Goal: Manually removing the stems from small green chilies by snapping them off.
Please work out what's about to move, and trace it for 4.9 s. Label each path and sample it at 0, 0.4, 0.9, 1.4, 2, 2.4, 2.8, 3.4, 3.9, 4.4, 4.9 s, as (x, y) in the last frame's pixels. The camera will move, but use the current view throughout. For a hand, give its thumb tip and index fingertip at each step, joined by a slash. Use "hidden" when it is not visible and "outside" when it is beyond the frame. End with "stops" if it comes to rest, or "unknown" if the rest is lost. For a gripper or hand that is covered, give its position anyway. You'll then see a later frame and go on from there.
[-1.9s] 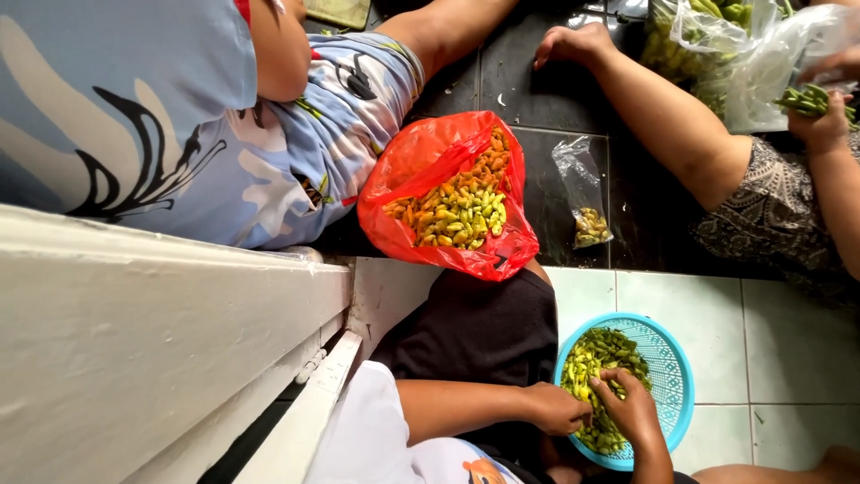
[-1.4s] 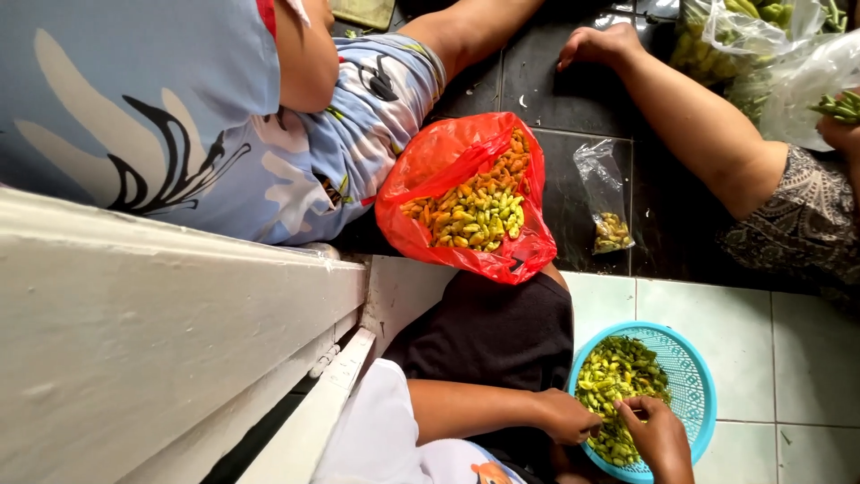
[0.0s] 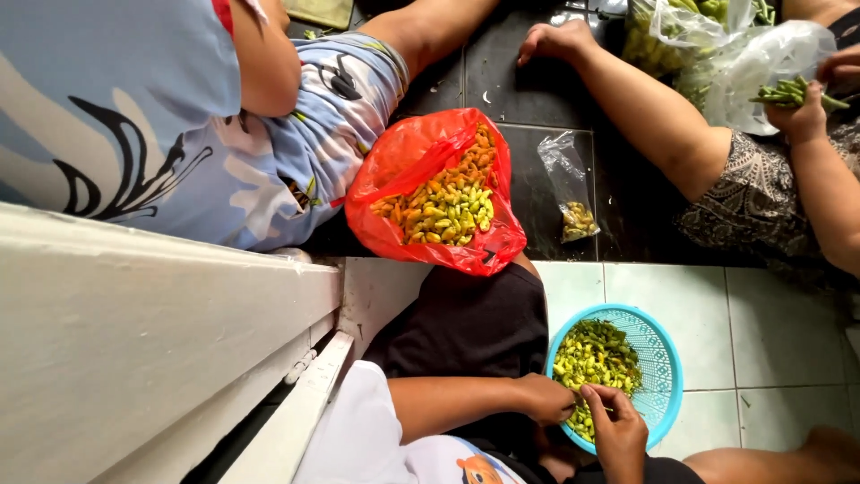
left hand: (562, 411)/(547, 419) (576, 409)/(568, 407) (559, 418)/(562, 418) (553, 421)/(551, 438) (550, 422)/(541, 426) (545, 426)/(538, 428) (552, 417)/(543, 421) (539, 415)/(541, 411) (547, 425)/(547, 432) (544, 415)/(544, 422) (547, 424)/(533, 418)
right hand: (585, 394)/(586, 394) (596, 405)/(601, 402) (576, 417)/(579, 410) (569, 410)/(569, 413) (610, 371)/(618, 360) (600, 364)/(606, 358) (601, 419)/(600, 416) (570, 409)/(570, 414) (580, 416)/(576, 418) (585, 390)/(599, 378) (596, 383)/(595, 376)

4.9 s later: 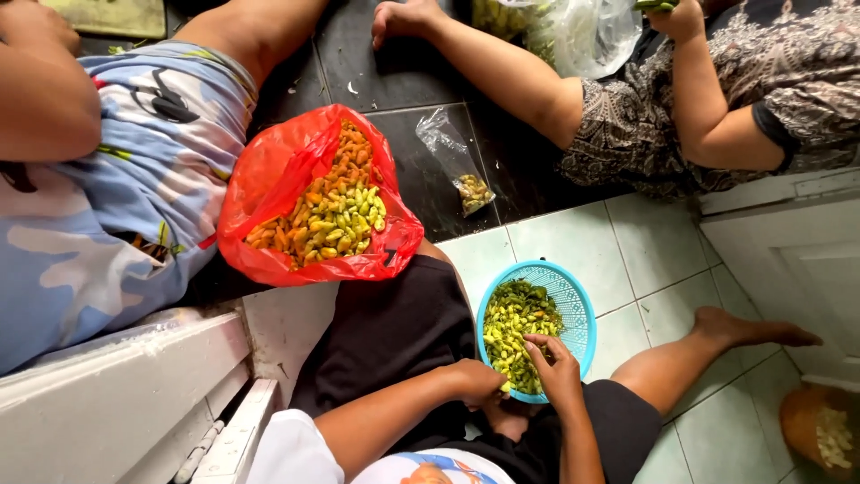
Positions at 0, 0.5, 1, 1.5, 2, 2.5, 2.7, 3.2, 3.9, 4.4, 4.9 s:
handful of small green chilies: (507, 387) (505, 386) (504, 386) (500, 394) (507, 386) (513, 379) (510, 379) (515, 387) (513, 396) (514, 351) (515, 290)
left hand: (498, 401)/(484, 400) (490, 402)/(487, 400) (482, 401)/(483, 403) (484, 404)/(482, 405) (488, 398)/(490, 391) (504, 389)/(512, 374) (504, 388)/(509, 378) (507, 395)/(520, 374) (506, 400)/(520, 387) (519, 393)/(517, 367) (511, 376)/(505, 338)
right hand: (528, 348)/(526, 341) (519, 369)/(510, 353) (507, 374)/(501, 358) (508, 390)/(508, 387) (528, 387)/(528, 382) (537, 385)/(541, 380) (540, 376)/(543, 373) (527, 383)/(531, 377) (550, 364)/(558, 341) (527, 359)/(510, 355) (569, 291)/(519, 267)

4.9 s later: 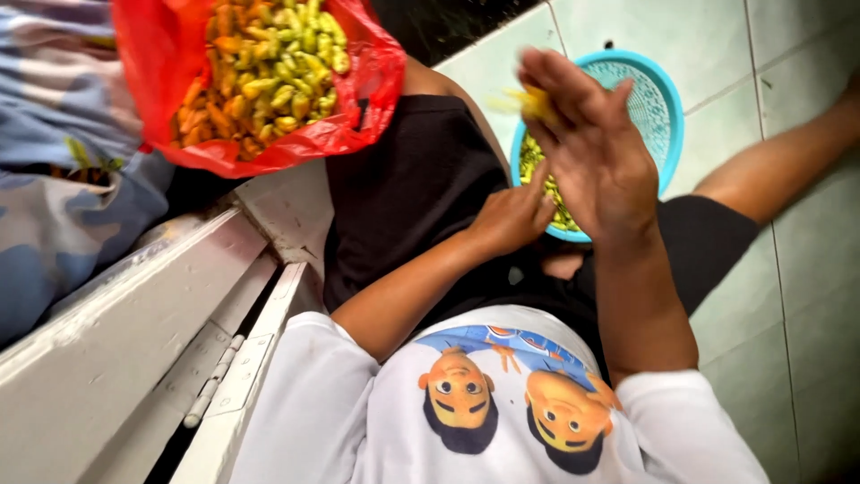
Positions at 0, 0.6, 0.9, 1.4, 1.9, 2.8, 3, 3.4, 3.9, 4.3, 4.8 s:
left hand: (549, 205)/(541, 157) (536, 197)/(538, 145) (536, 197)/(537, 144) (533, 199)/(534, 148) (529, 200)/(532, 149) (529, 220)/(542, 202) (529, 224)/(545, 208) (522, 232)/(531, 224) (522, 227)/(534, 194) (525, 229)/(538, 193) (518, 245)/(545, 210)
right hand: (632, 92)/(544, 57) (552, 181)/(554, 170) (594, 186)/(593, 179) (564, 180)/(568, 174) (561, 183)/(554, 160) (538, 219)/(541, 214) (537, 227)/(538, 223) (573, 208)/(570, 203) (569, 166)/(576, 159) (548, 223)/(553, 217) (548, 237)/(551, 238)

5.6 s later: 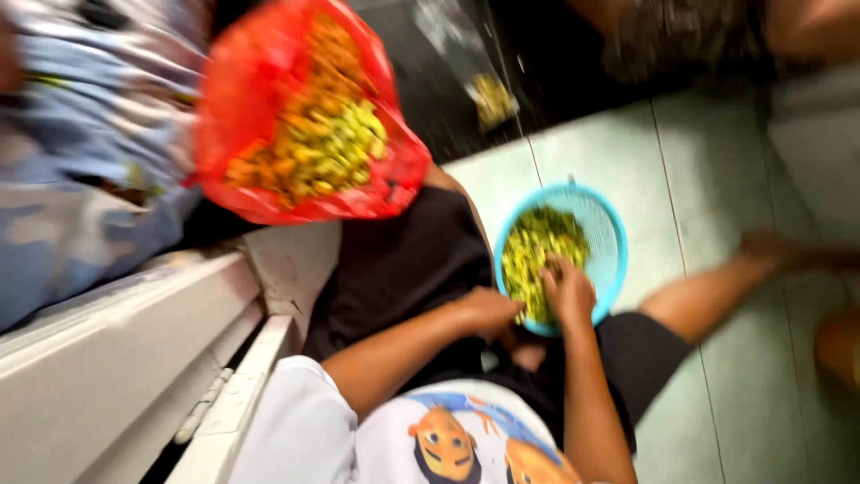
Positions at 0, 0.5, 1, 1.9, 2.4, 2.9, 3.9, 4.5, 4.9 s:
handful of small green chilies: (520, 309) (521, 302) (521, 306) (519, 353) (516, 331) (524, 315) (520, 334) (517, 328) (523, 322)
left hand: (492, 335)/(516, 312) (484, 325)/(511, 305) (494, 319)/(502, 313) (518, 359)/(497, 372) (507, 338)/(499, 344) (512, 321)/(516, 327) (508, 335)/(509, 346) (502, 331)/(500, 339) (510, 326)/(509, 333)
right hand: (541, 273)/(549, 264) (551, 279)/(554, 274) (533, 314)/(535, 309) (532, 351)/(534, 359) (569, 297)/(570, 290) (549, 314)/(546, 306) (538, 329)/(539, 335) (548, 296)/(545, 280) (560, 305)/(563, 295)

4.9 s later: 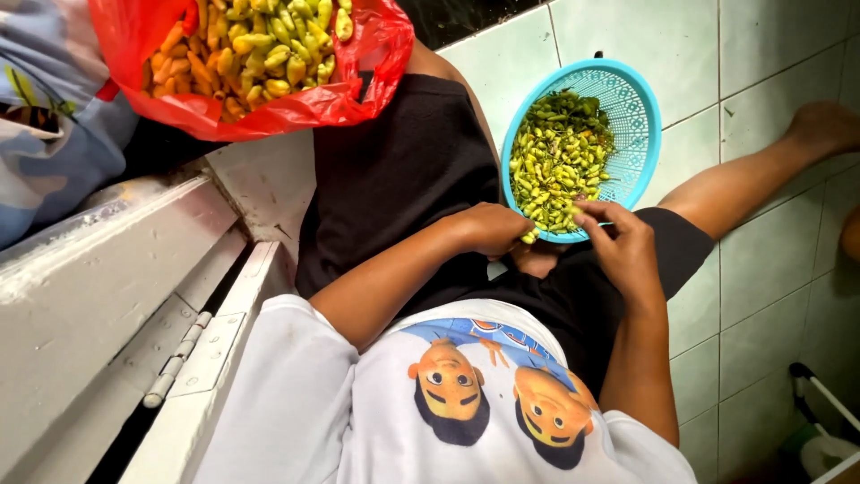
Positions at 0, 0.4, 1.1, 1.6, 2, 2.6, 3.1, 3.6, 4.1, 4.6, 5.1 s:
handful of small green chilies: (529, 237) (527, 228) (518, 236) (518, 249) (531, 233) (535, 222) (536, 197) (532, 186) (582, 154) hidden hidden
left hand: (515, 242)/(514, 249) (507, 241)/(504, 249) (504, 247)/(495, 252) (503, 256)/(500, 269) (509, 242)/(510, 249) (523, 227)/(519, 233) (534, 218)/(525, 215) (529, 215)/(541, 200) (538, 209)/(543, 214) (519, 232)/(511, 233) (519, 236)/(516, 229)
right hand: (573, 218)/(577, 207) (548, 231)/(548, 223) (534, 239)/(533, 233) (535, 249)/(535, 246) (599, 202)/(603, 178) (535, 211)/(538, 206) (550, 180)/(534, 179) (555, 163)/(537, 177) (616, 123)/(604, 119) (582, 138)/(581, 116) (538, 171)/(547, 157)

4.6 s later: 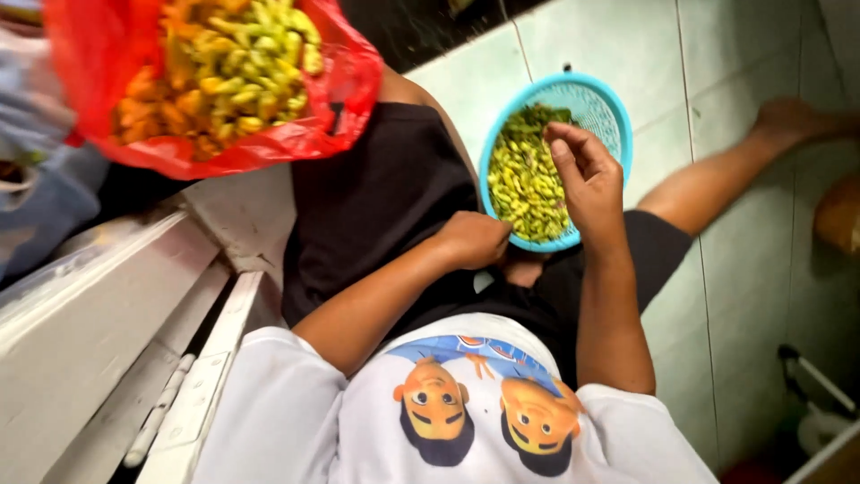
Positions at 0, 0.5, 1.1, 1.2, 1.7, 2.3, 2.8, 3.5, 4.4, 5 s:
small green chili: hidden hidden (540, 209) (538, 213) (511, 223) hidden hidden hidden hidden hidden
small green chili: hidden hidden hidden hidden hidden hidden (535, 194) (512, 219) hidden hidden
small green chili: hidden hidden hidden hidden hidden hidden hidden hidden (549, 193) (544, 217)
left hand: (504, 240)/(496, 241) (504, 244)/(501, 237) (498, 236)/(504, 223) (499, 235)/(504, 222) (502, 229)/(499, 225) (504, 227)/(500, 232) (509, 227)/(502, 225) (504, 224)/(502, 224) (507, 229)/(516, 225) (508, 222)/(522, 218)
right hand: (553, 145)/(551, 124) (518, 178)/(525, 165) (542, 209)/(551, 187) (538, 217)/(544, 197) (517, 228)/(521, 216) (567, 198)/(580, 192) (533, 195)/(534, 183) (519, 215)/(524, 216) (547, 193)/(548, 181) (553, 220)/(547, 211)

